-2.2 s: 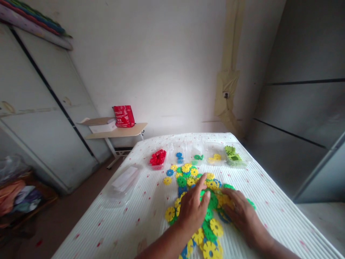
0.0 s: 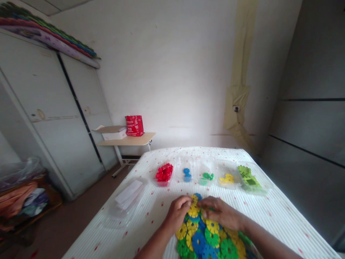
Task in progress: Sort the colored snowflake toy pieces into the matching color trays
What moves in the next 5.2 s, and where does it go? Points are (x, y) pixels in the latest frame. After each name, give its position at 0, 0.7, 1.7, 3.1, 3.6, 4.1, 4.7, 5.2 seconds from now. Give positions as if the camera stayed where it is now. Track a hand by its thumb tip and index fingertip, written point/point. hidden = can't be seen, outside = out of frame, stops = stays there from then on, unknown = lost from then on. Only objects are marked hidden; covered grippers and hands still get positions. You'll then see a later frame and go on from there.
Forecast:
pile of mixed-color snowflake pieces: (205, 233) (208, 235) (214, 247) stops
blue snowflake piece: hidden hidden hidden (193, 226) (195, 221) (196, 211) (198, 208) (200, 210)
left hand: (190, 202)/(193, 201) (198, 200)/(203, 197) (188, 199)/(190, 199) (192, 237)/(195, 226) (189, 227)/(199, 219) (192, 208)/(195, 211) (199, 209)/(204, 206) (199, 211)/(202, 208)
right hand: (203, 213)/(197, 208) (220, 204)/(214, 203) (234, 200)/(232, 201) (233, 202)/(231, 202) stops

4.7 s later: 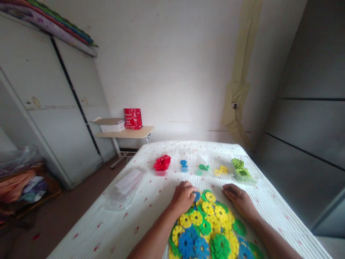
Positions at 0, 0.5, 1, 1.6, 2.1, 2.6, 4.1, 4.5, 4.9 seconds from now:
blue snowflake piece: (193, 195) (195, 197) (189, 181) (184, 164) (184, 164) (184, 164) hidden hidden hidden
blue snowflake piece: (197, 196) (197, 198) (189, 182) (184, 164) hidden hidden hidden hidden hidden
green snowflake piece: hidden hidden (207, 195) (207, 195) (207, 195) (207, 195) (209, 171) (202, 168) (202, 168)
left hand: (194, 195)/(199, 193) (193, 197)/(196, 195) (188, 179)/(186, 180) (177, 177)/(177, 176) (172, 192)/(175, 190) stops
right hand: (224, 189)/(223, 189) (224, 190)/(223, 190) (225, 190)/(223, 190) (225, 190)/(222, 190) (213, 197)/(208, 198) (220, 196)/(216, 198) (210, 173)/(211, 173) (211, 169)/(209, 166) (229, 198)/(223, 195)

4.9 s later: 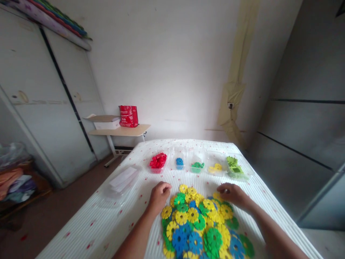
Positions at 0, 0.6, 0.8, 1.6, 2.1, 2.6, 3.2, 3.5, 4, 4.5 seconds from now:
yellow snowflake piece: (218, 196) (219, 194) (217, 192) (211, 204) (221, 166) (211, 161) stops
green snowflake piece: hidden hidden hidden hidden (227, 206) (227, 206) (227, 205) (231, 205) (235, 204) (221, 200)
right hand: (223, 194)/(217, 192) (223, 196)/(221, 193) (219, 195)/(215, 188) (214, 206)/(213, 202) (222, 169)/(225, 167) (222, 187)/(220, 186) (236, 210)/(223, 204) (238, 211)/(230, 204) (240, 204)/(233, 201) (227, 201)/(218, 197)

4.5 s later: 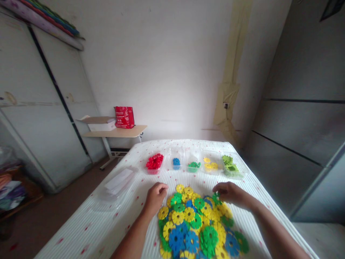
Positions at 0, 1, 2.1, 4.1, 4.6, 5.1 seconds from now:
green snowflake piece: (217, 198) (215, 199) (218, 190) (193, 165) (193, 165) hidden
yellow snowflake piece: hidden hidden hidden (224, 203) (224, 201) (232, 210)
right hand: (223, 199)/(214, 195) (221, 208)/(209, 200) (218, 197)/(216, 193) unknown

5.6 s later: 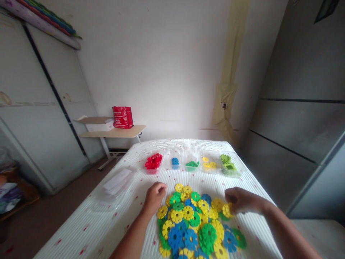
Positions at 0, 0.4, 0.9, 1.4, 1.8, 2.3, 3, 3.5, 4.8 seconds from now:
yellow snowflake piece: (228, 210) (217, 163) (211, 165) (211, 165) (211, 165) hidden hidden hidden hidden
blue snowflake piece: (206, 199) (206, 199) (206, 197) (209, 196) (212, 191) (189, 167) (171, 157) stops
yellow snowflake piece: hidden hidden hidden (187, 190) (187, 190) (187, 190) (187, 188) (186, 183) (209, 166)
right hand: (234, 213)/(232, 205) (217, 166)/(219, 166) (213, 202)/(203, 195) (214, 202)/(209, 198) (215, 194)/(214, 193) (190, 170)/(191, 168) (189, 187)/(187, 185) (186, 184)/(184, 181) (209, 175)/(206, 174)

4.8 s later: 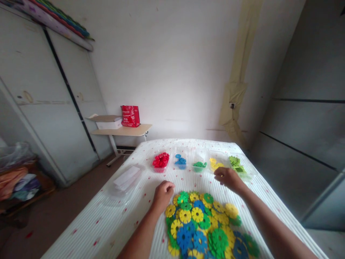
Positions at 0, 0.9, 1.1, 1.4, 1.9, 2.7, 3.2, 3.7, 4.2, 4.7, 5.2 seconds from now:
green snowflake piece: (183, 196) (183, 196) (183, 196) (183, 198) (197, 163) (201, 164) (201, 164) hidden hidden hidden hidden
yellow snowflake piece: (231, 210) (231, 210) (231, 210) (231, 210) (231, 210) (230, 210) (234, 207) (219, 166) (220, 167) (220, 167) hidden
yellow snowflake piece: hidden hidden hidden hidden hidden (218, 204) (218, 204) (218, 204) (217, 203) (226, 201) (210, 196)
right hand: (217, 177)/(215, 176) (196, 193)/(188, 188) (187, 198)/(179, 195) (187, 201)/(181, 198) (197, 169)/(197, 166) (237, 216)/(228, 205) (235, 209)/(234, 204) (223, 172)/(222, 168) (222, 210)/(216, 201) (229, 207)/(225, 199) (214, 201)/(206, 191)

